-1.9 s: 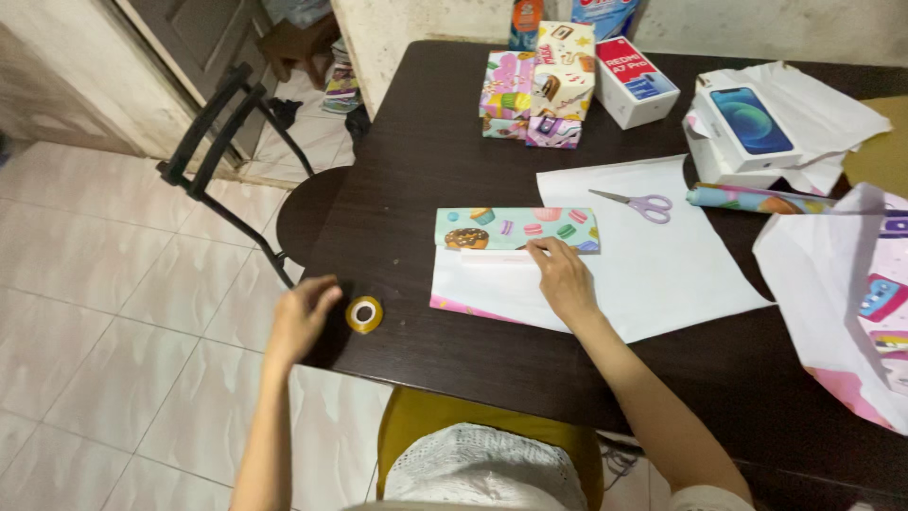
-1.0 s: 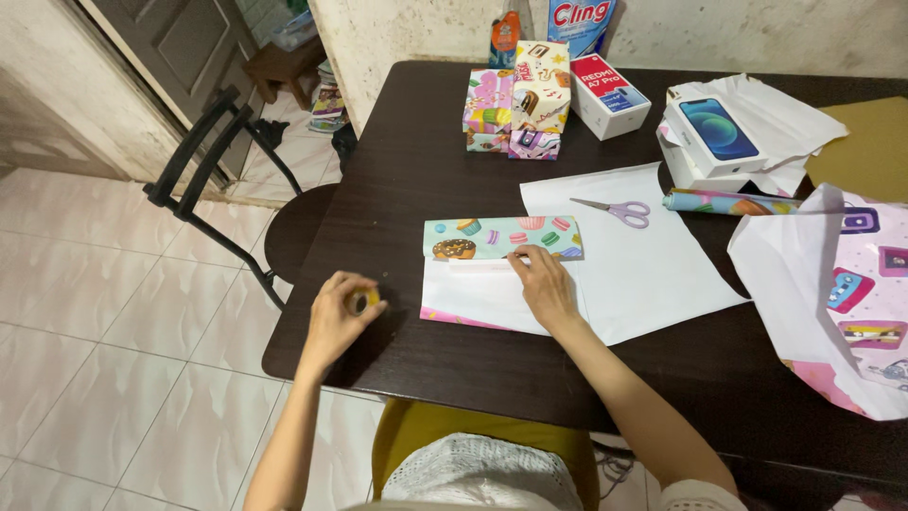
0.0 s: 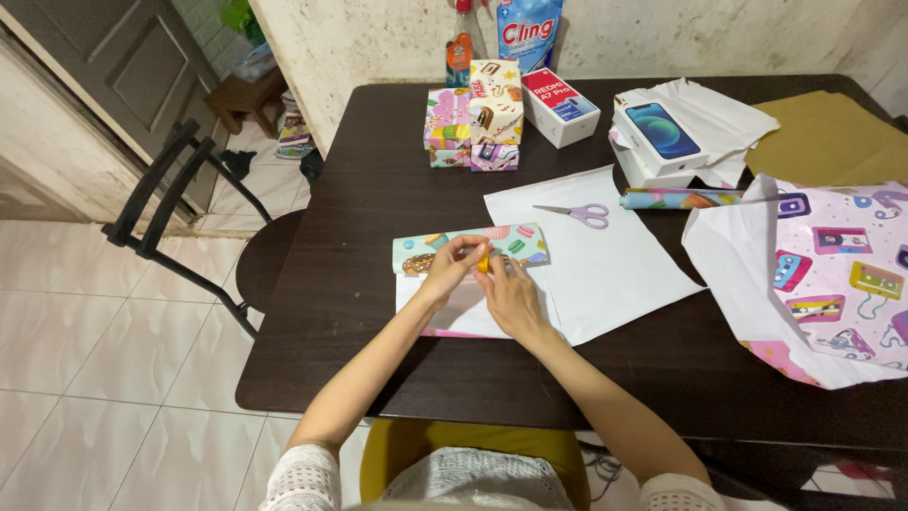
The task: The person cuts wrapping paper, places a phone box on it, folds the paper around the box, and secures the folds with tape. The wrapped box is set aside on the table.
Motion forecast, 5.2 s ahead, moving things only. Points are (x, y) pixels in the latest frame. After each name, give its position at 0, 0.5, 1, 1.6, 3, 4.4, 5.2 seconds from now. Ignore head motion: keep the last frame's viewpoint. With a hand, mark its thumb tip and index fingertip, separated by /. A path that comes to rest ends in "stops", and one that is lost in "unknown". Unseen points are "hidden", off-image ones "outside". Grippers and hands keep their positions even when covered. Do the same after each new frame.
yellow tape roll: (482, 261) (483, 265) (482, 273) (482, 289) (484, 299) (470, 291) (477, 295)
left hand: (483, 246)/(487, 242) (479, 249)/(480, 252) (479, 256)/(478, 257) (480, 258)/(475, 258) (466, 283)/(478, 262) (477, 312)/(453, 285) (485, 310)/(470, 292)
right hand: (480, 275)/(492, 265) (479, 276)/(492, 268) (480, 280)/(484, 261) (476, 288)/(491, 297) (478, 288)/(486, 291) (492, 278)/(475, 267) (479, 273)/(479, 267)

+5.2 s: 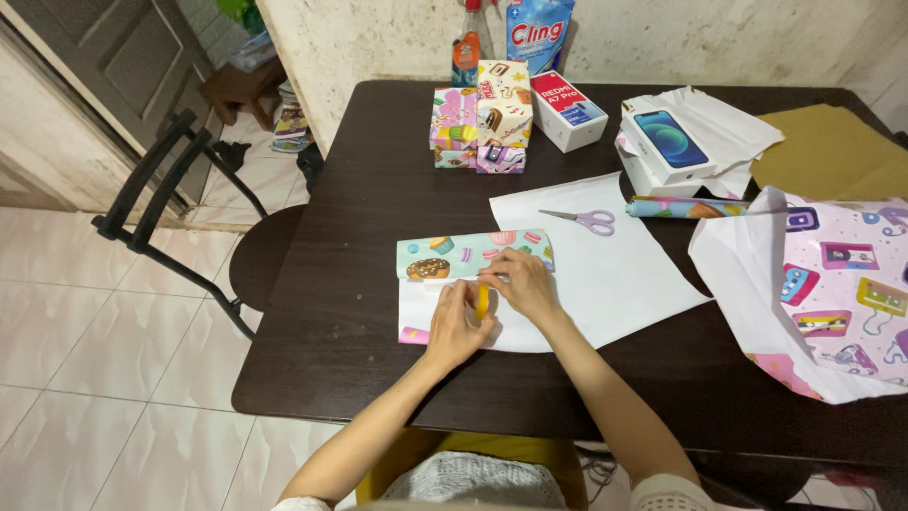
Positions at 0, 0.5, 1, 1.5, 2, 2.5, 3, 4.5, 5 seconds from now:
yellow tape roll: (481, 301) (476, 293) (480, 302) (481, 304) (479, 304) (481, 304) (481, 305) (373, 289) (348, 294)
lilac-handled scissors: (582, 219) (582, 219) (582, 219) (582, 219) (591, 219) (577, 228) (528, 276) (609, 249) (623, 249)
left hand: (489, 317)/(474, 298) (496, 305)/(481, 286) (503, 320)/(482, 294) (505, 321)/(479, 285) (504, 321)/(472, 283) (507, 321)/(474, 286) (506, 323)/(475, 285) (395, 302)/(375, 269) (365, 309)/(343, 264)
right hand: (483, 279)/(483, 272) (488, 283)/(485, 275) (485, 282)/(491, 278) (595, 220)/(591, 198) (599, 233)/(610, 227) (591, 250)/(599, 231) (555, 293)/(550, 275) (608, 277)/(631, 259) (585, 274)/(597, 269)

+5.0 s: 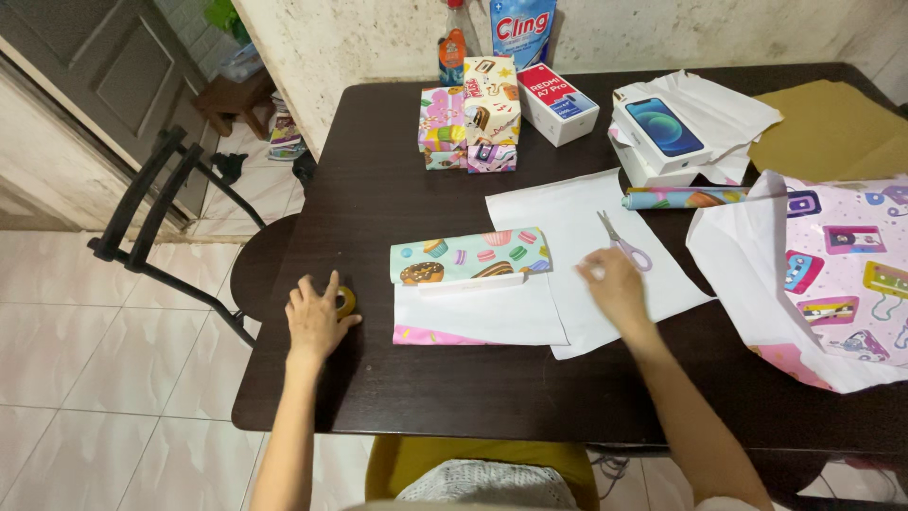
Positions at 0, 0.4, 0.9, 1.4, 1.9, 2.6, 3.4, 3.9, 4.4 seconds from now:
dessert-print wrapping paper piece: (475, 288) (474, 284) (474, 285) (474, 285) (474, 282) (480, 278) (473, 258) stops
left hand: (358, 316)/(333, 271) (429, 303)/(416, 286) (428, 288)/(417, 276) (423, 286)/(420, 261) (426, 284)/(412, 262) (432, 275)/(446, 260) (457, 259)/(434, 265) (433, 246)/(419, 240) (432, 233)/(427, 227)
right hand: (579, 269)/(590, 263) (522, 287)/(530, 272) (518, 287)/(524, 282) (518, 287)/(528, 294) (503, 290)/(495, 263) (580, 248)/(574, 219) (486, 268)/(487, 270) (484, 233)/(490, 226) (478, 241)/(485, 228)

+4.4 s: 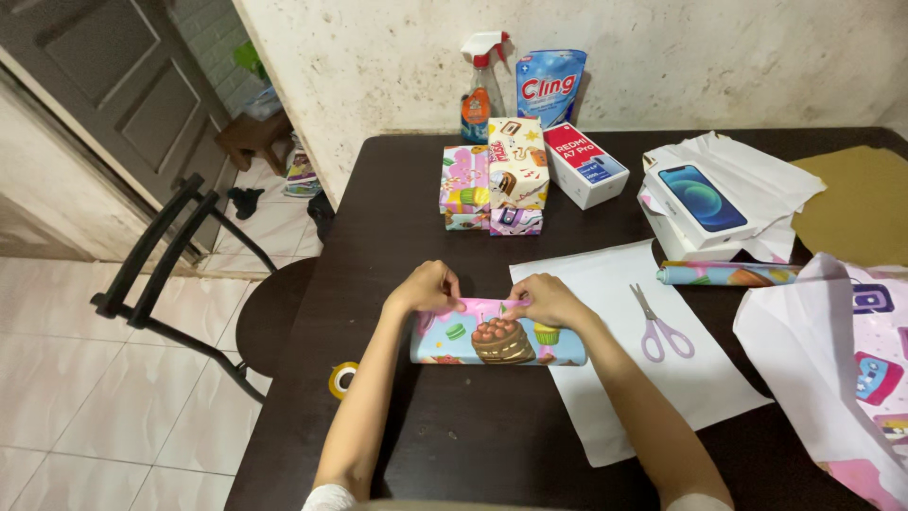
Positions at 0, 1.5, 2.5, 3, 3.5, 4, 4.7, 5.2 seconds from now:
dessert-print wrapping paper piece: (497, 332) (497, 339) (504, 357) (497, 339) (504, 330) (495, 325) stops
left hand: (458, 309)/(453, 302) (470, 304)/(473, 301) (501, 365)/(530, 319) (502, 299)/(504, 319) (466, 329)/(461, 321) (418, 324)/(405, 324) (415, 330)/(411, 338) (412, 319)/(403, 330)
right hand: (508, 321)/(515, 305) (511, 312)/(509, 304) (537, 425)/(527, 423) (524, 326)/(521, 321) (511, 295)/(515, 294) (508, 298)/(509, 296) stops

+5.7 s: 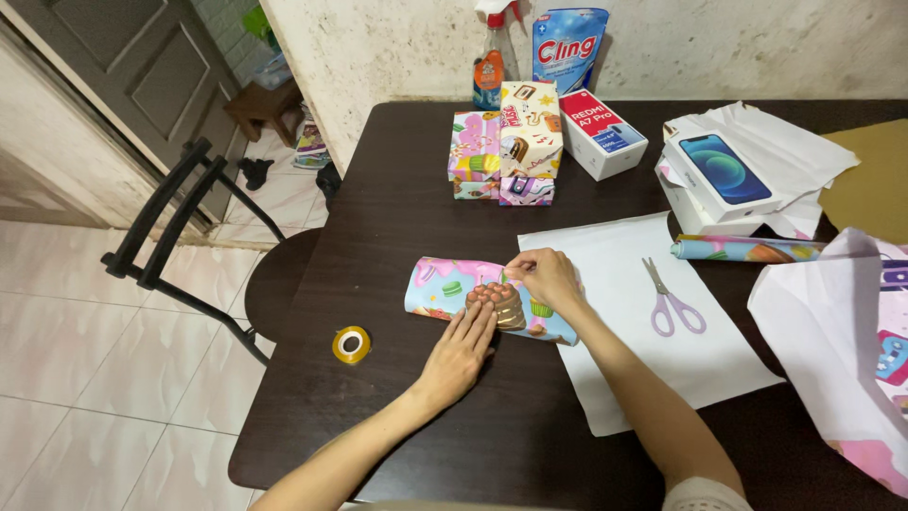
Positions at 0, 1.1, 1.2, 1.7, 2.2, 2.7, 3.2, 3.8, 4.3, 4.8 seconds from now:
dessert-print wrapping paper piece: (491, 299) (494, 312) (496, 317) (488, 303) (484, 302) (483, 301) (484, 302) (487, 301) (491, 310) (490, 310)
left hand: (485, 347)/(489, 313) (552, 357)/(558, 342) (550, 356)/(557, 343) (477, 331)/(478, 310) (542, 366)/(520, 331) (539, 368)/(520, 337) (539, 369)/(521, 339) (544, 372)/(521, 339) (463, 301)/(447, 279) (496, 331)/(446, 285)
right hand: (508, 272)/(510, 268) (507, 282)/(508, 274) (506, 287)/(506, 279) (508, 282)/(509, 275) (510, 284)/(509, 277) (513, 286)/(512, 282) (508, 289)/(515, 288) (510, 289)/(517, 289) (519, 299)/(531, 306) (519, 297)/(530, 301)

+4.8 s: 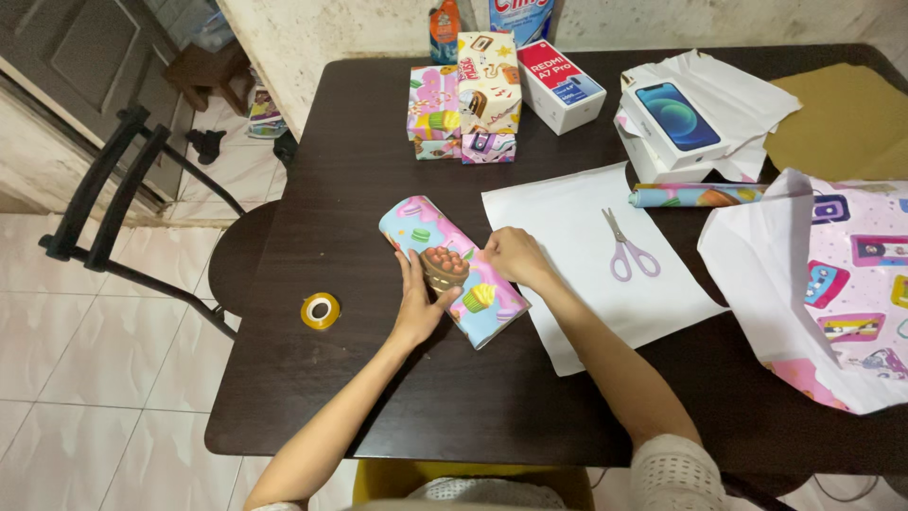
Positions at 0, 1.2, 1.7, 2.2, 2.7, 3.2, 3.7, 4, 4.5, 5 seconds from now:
yellow tape roll: (319, 309) (319, 309) (319, 309) (319, 309) (319, 309) (319, 309) (319, 309) (319, 309) (318, 304) (465, 261)
dessert-print wrapping paper piece: (453, 271) (452, 272) (445, 270) (433, 271) (430, 273) (436, 275) (432, 275) (440, 263) (435, 263) (428, 276)
left hand: (459, 290)/(407, 249) (465, 291)/(433, 249) (479, 299)/(461, 247) (456, 306)/(460, 264) (432, 312)/(447, 283) (452, 302)/(445, 292) (445, 312)/(446, 295) (453, 307)/(454, 289) (452, 309)/(448, 291) (447, 318)/(449, 294)
right hand: (481, 256)/(492, 260) (476, 251)/(488, 256) (473, 269)/(479, 275) (506, 273)/(506, 246) (500, 276)/(476, 254) (503, 274)/(507, 235) (514, 247)/(507, 237) (354, 272)/(357, 271) (321, 297)/(328, 284) (470, 257)/(483, 246)

